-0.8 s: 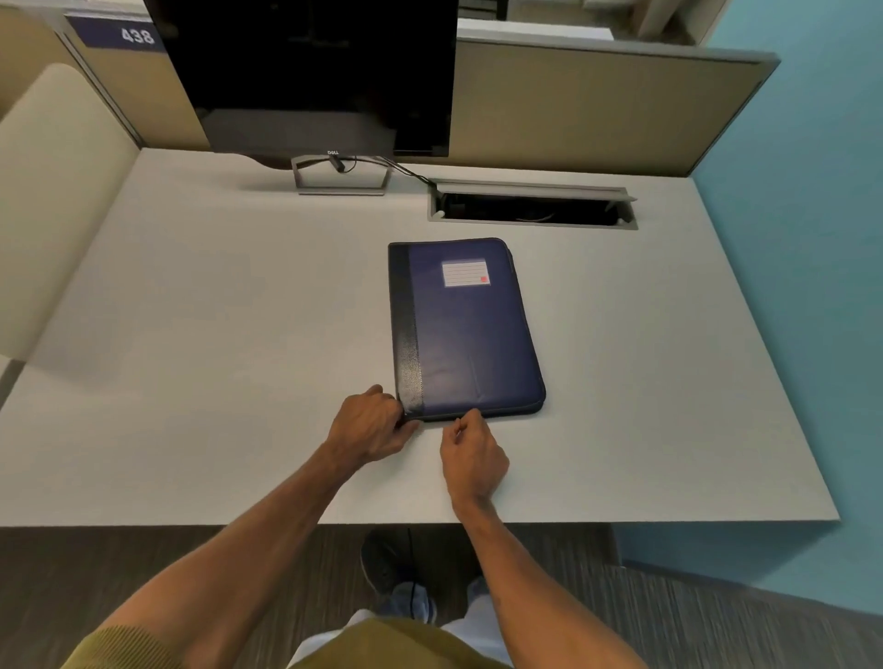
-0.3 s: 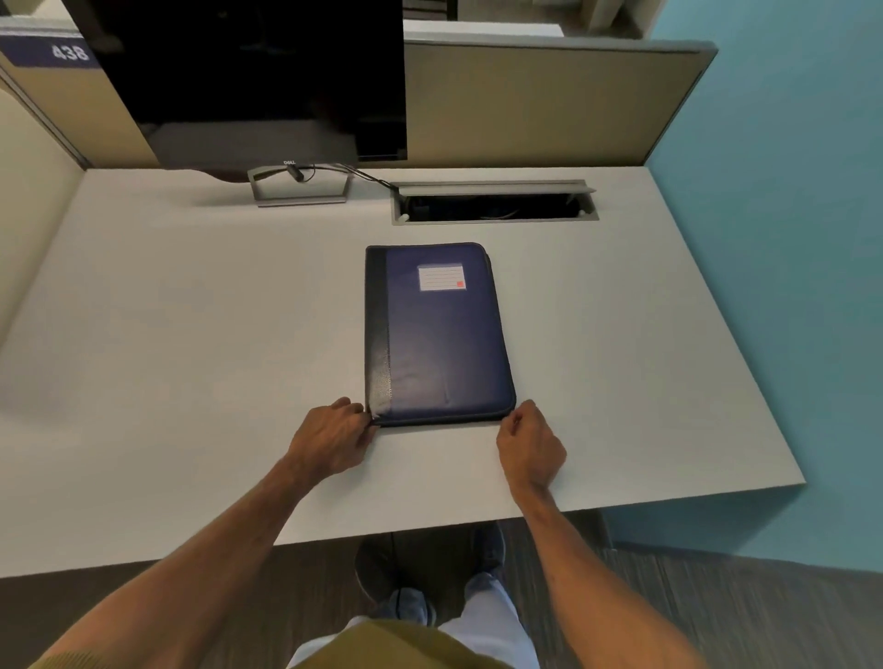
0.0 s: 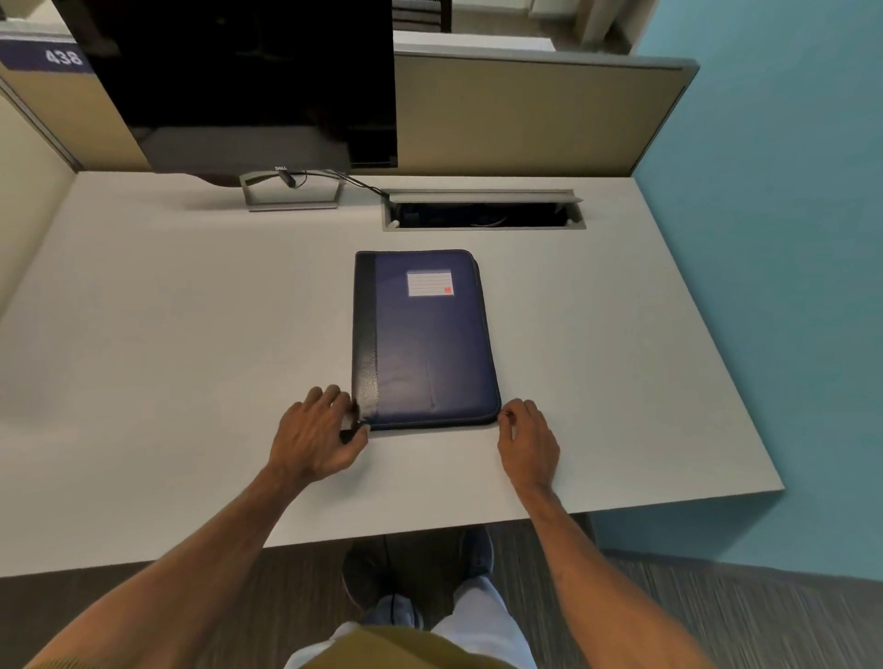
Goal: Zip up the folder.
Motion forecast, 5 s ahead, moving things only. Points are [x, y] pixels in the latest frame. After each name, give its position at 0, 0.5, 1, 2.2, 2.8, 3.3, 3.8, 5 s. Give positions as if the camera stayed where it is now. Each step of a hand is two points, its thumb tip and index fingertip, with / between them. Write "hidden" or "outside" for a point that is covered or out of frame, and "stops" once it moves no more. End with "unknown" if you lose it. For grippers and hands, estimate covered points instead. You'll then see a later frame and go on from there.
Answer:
navy blue zip folder: [424, 338] [428, 336] [424, 336] [399, 331] [404, 332] [404, 336] [401, 335] [392, 334]
left hand: [362, 425]/[343, 414] [488, 406]/[476, 416] [454, 405]/[462, 426] [429, 402]/[425, 409] [383, 416]/[371, 430] [367, 421]/[355, 428] [370, 425]/[358, 429] [376, 424]/[365, 426]
right hand: [509, 415]/[507, 418] [502, 415]/[507, 415] [490, 418]/[499, 416] [476, 381]/[482, 380] [435, 408]/[439, 407] [422, 416]/[427, 417] [408, 440]/[410, 440] [439, 406]/[444, 406]

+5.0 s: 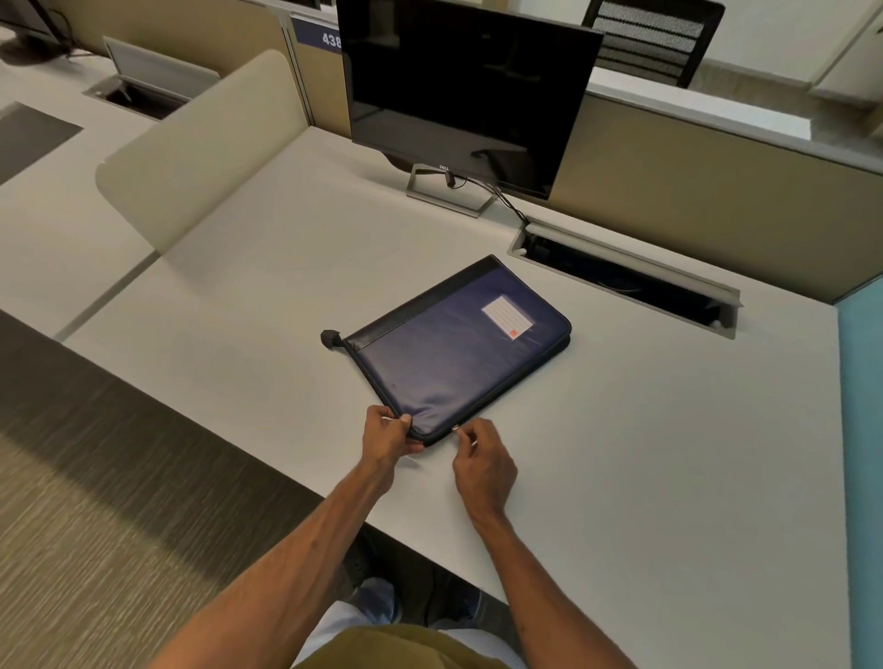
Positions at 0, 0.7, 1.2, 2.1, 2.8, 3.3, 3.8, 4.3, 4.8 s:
navy blue zip folder: [457, 348] [452, 364] [448, 361] [447, 356] [444, 359] [443, 360] [440, 370] [463, 374] [482, 372]
left hand: [404, 419]/[394, 416] [384, 412]/[358, 391] [525, 409]/[524, 358] [520, 396]/[518, 361] [520, 398]/[514, 370] [507, 405]/[513, 371] [423, 340]/[419, 306] [414, 356]/[403, 340] [436, 360]/[423, 332]
right hand: [465, 436]/[468, 438] [549, 391]/[552, 394] [546, 391]/[549, 389] [538, 315]/[541, 319] [524, 285]/[520, 287] [556, 344]/[554, 338] [507, 398]/[496, 424] [519, 393]/[537, 394] [533, 380]/[555, 365]

